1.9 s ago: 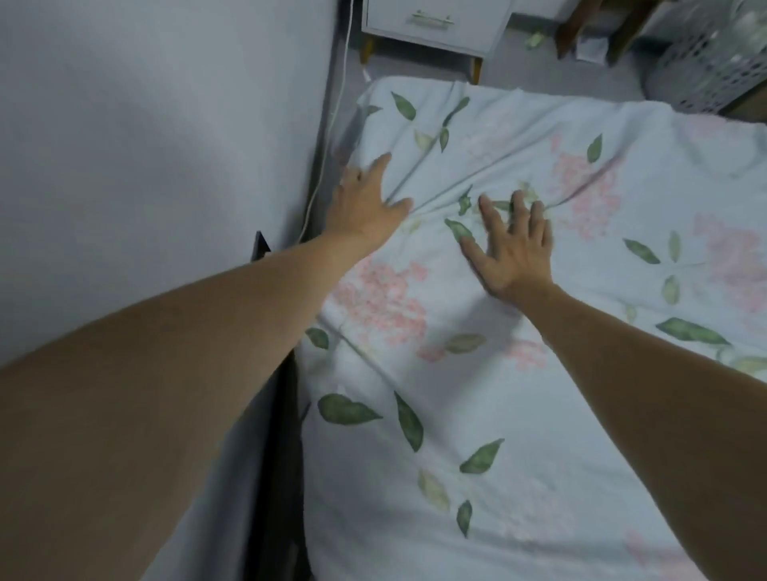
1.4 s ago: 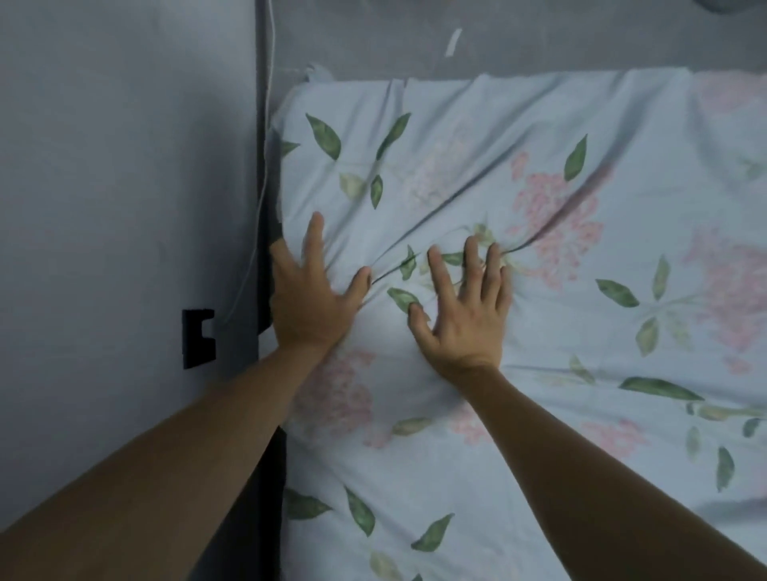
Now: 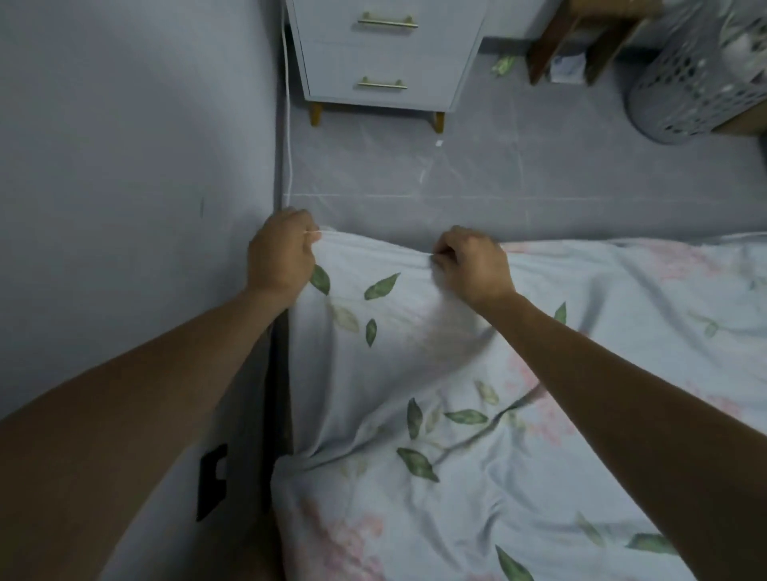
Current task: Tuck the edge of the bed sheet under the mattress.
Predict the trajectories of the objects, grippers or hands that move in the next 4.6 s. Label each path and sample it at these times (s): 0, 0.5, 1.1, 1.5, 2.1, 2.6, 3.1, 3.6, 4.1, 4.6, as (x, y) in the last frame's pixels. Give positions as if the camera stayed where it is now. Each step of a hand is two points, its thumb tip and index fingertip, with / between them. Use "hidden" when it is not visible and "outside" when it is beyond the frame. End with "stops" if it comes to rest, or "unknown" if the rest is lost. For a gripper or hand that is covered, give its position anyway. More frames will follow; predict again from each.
floral bed sheet: (503, 407) (511, 370) (531, 316) (567, 296) (542, 317) (519, 320) (503, 319) (510, 340) (481, 334) (574, 310)
left hand: (307, 236)/(308, 242) (418, 250)/(399, 259) (415, 266)/(391, 277) (412, 274)/(395, 274) (415, 267)/(398, 249) (403, 266)/(392, 262) (418, 259)/(406, 251) (429, 283)/(421, 289) (419, 263)/(418, 266) (460, 211)/(452, 212)
right hand: (440, 258)/(441, 258) (472, 245)/(490, 264) (476, 251)/(491, 272) (473, 248)/(486, 272) (478, 264)/(473, 250) (471, 255)/(473, 261) (466, 246)/(466, 236) (523, 278)/(524, 282) (486, 268)/(480, 268) (542, 221)/(539, 214)

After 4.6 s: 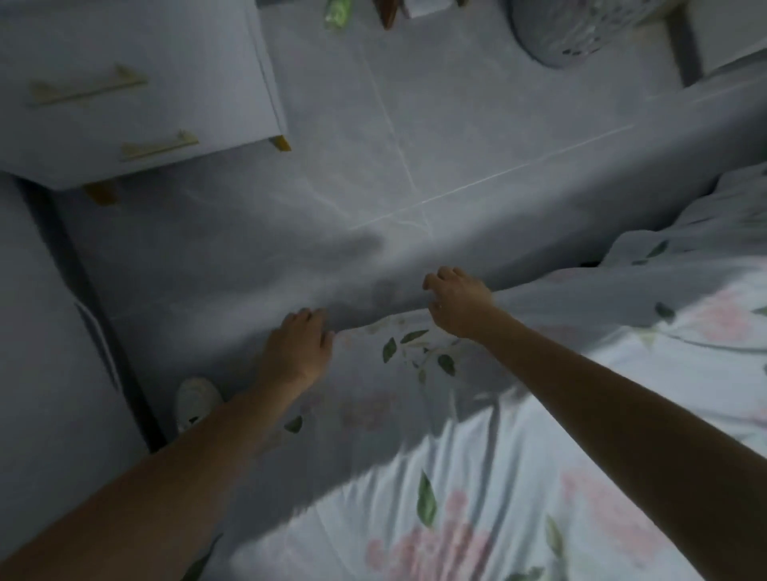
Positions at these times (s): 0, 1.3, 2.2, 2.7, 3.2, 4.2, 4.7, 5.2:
floral bed sheet: (491, 437) outside outside outside (708, 555) outside outside outside
left hand: (328, 326)/(319, 322) (621, 376)/(568, 350) (691, 341)/(633, 309) (622, 297)/(645, 330) (631, 247)/(648, 275) (364, 417)/(376, 468) (408, 406)/(385, 449) (612, 316)/(631, 366)
right hand: (433, 299)/(428, 283) (689, 365)/(715, 337) (713, 386)/(756, 376) (488, 413)/(512, 427) (476, 384)/(490, 395) (226, 489)/(239, 513) (139, 520)/(163, 541) (526, 380)/(549, 414)

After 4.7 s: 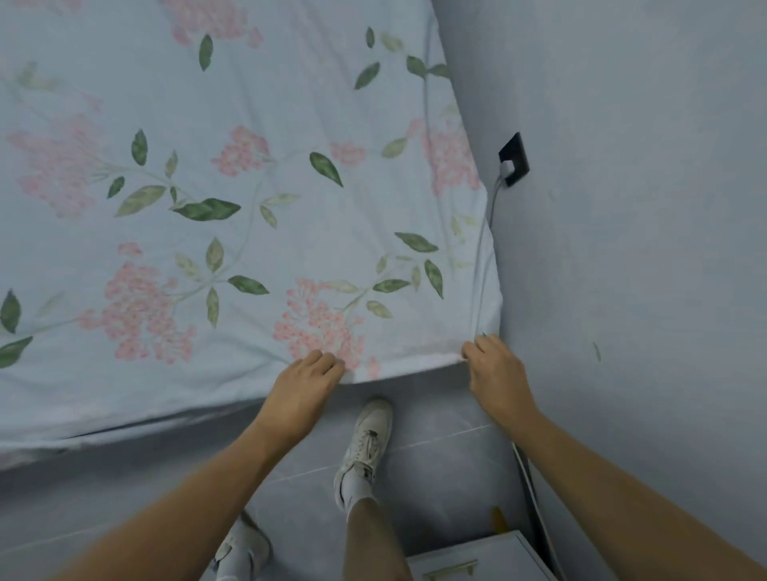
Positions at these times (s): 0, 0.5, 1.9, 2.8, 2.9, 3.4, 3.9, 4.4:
floral bed sheet: (246, 204) (86, 227) outside outside outside outside outside outside
left hand: (305, 404)/(329, 380) (106, 453)/(99, 405) outside outside outside outside outside outside
right hand: (485, 373)/(473, 364) (205, 417)/(192, 386) outside outside outside outside outside outside

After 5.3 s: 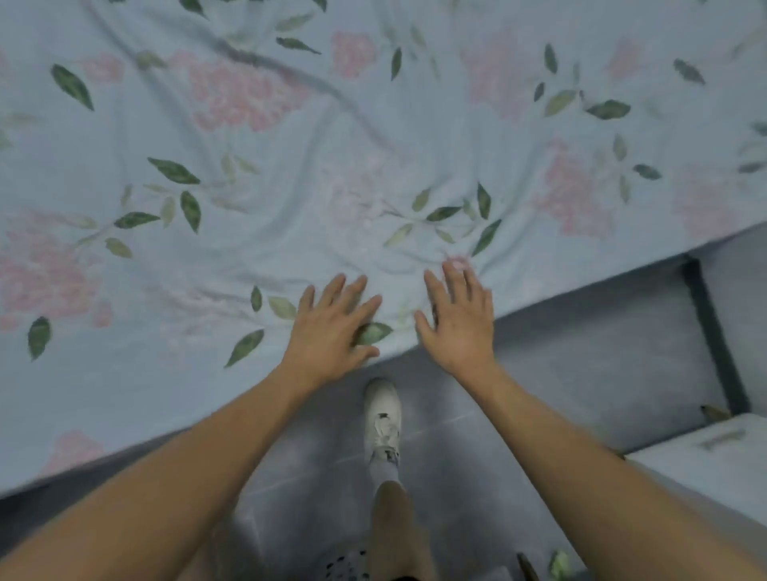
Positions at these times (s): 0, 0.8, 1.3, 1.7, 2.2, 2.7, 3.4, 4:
floral bed sheet: (348, 180) (525, 189) (596, 141) (662, 121) (663, 161) (660, 147) (670, 138) (709, 102)
left hand: (374, 357)/(373, 300) (587, 270)/(603, 233) (594, 265)/(590, 230) (757, 212)/(762, 185) outside outside outside outside
right hand: (419, 316)/(432, 278) (551, 317)/(580, 294) (606, 282)/(629, 261) (696, 241)/(701, 229) (709, 222)/(703, 228) (664, 236)/(667, 237) (666, 240)/(659, 244) (757, 191)/(745, 190)

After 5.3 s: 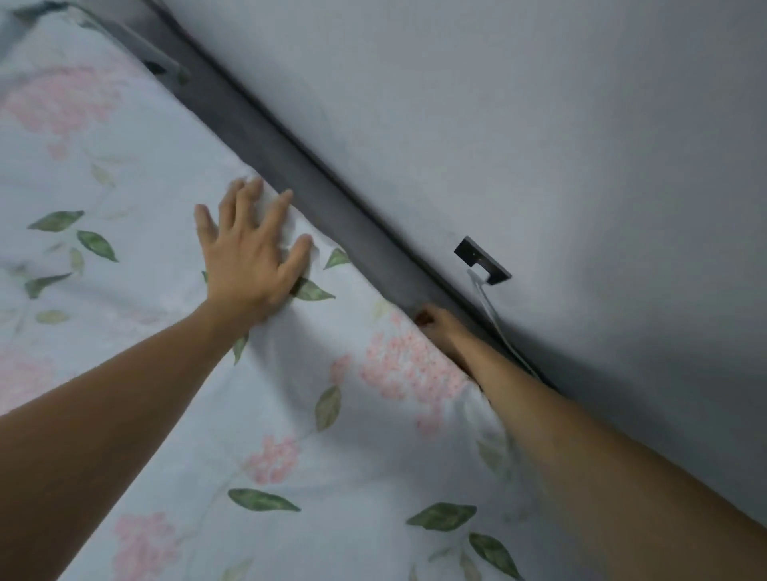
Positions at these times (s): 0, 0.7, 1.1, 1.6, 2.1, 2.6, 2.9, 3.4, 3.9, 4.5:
floral bed sheet: (240, 347) (207, 301) (122, 243) (68, 210) (39, 202) (63, 199) (45, 187) (33, 169) (12, 159) outside
left hand: (304, 235)/(286, 195) (173, 162)/(134, 123) (180, 166)/(135, 127) (185, 166)/(138, 128) (185, 160)/(148, 124) (97, 106)/(52, 75) (98, 106)/(56, 80) (95, 105)/(57, 75) (99, 108)/(62, 83) (105, 113)/(65, 85)
right hand: (399, 330)/(409, 327) (334, 244)/(341, 244) (256, 196)/(266, 203) (229, 151)/(240, 161) (250, 157)/(249, 159) (241, 162)/(245, 157) (209, 138)/(209, 134) (234, 125)/(245, 129) (117, 29)/(141, 47) (177, 58)/(189, 55)

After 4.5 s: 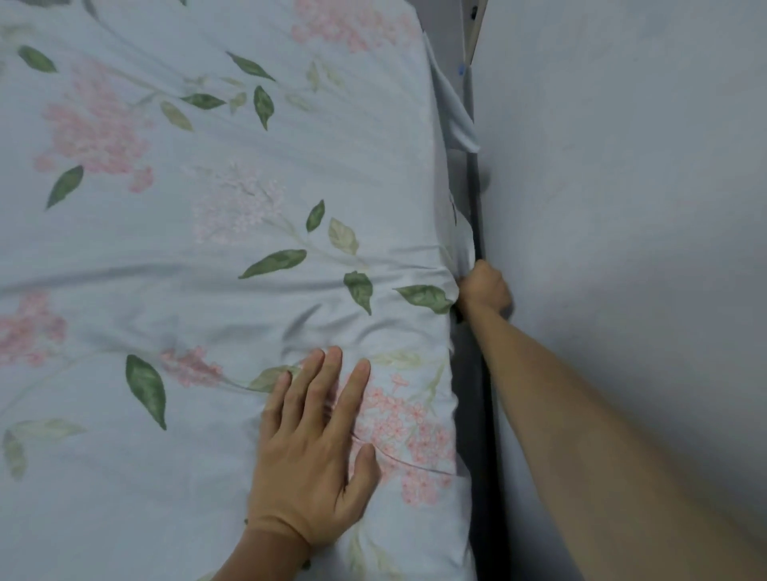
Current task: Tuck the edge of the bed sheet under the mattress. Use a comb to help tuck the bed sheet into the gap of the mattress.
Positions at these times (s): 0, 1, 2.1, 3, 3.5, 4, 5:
floral bed sheet: (228, 287) (222, 460) outside outside hidden hidden hidden
left hand: (368, 440)/(357, 362) (366, 440)/(356, 365) outside outside unknown
right hand: (462, 279)/(475, 278) (466, 419)/(447, 424) outside outside unknown

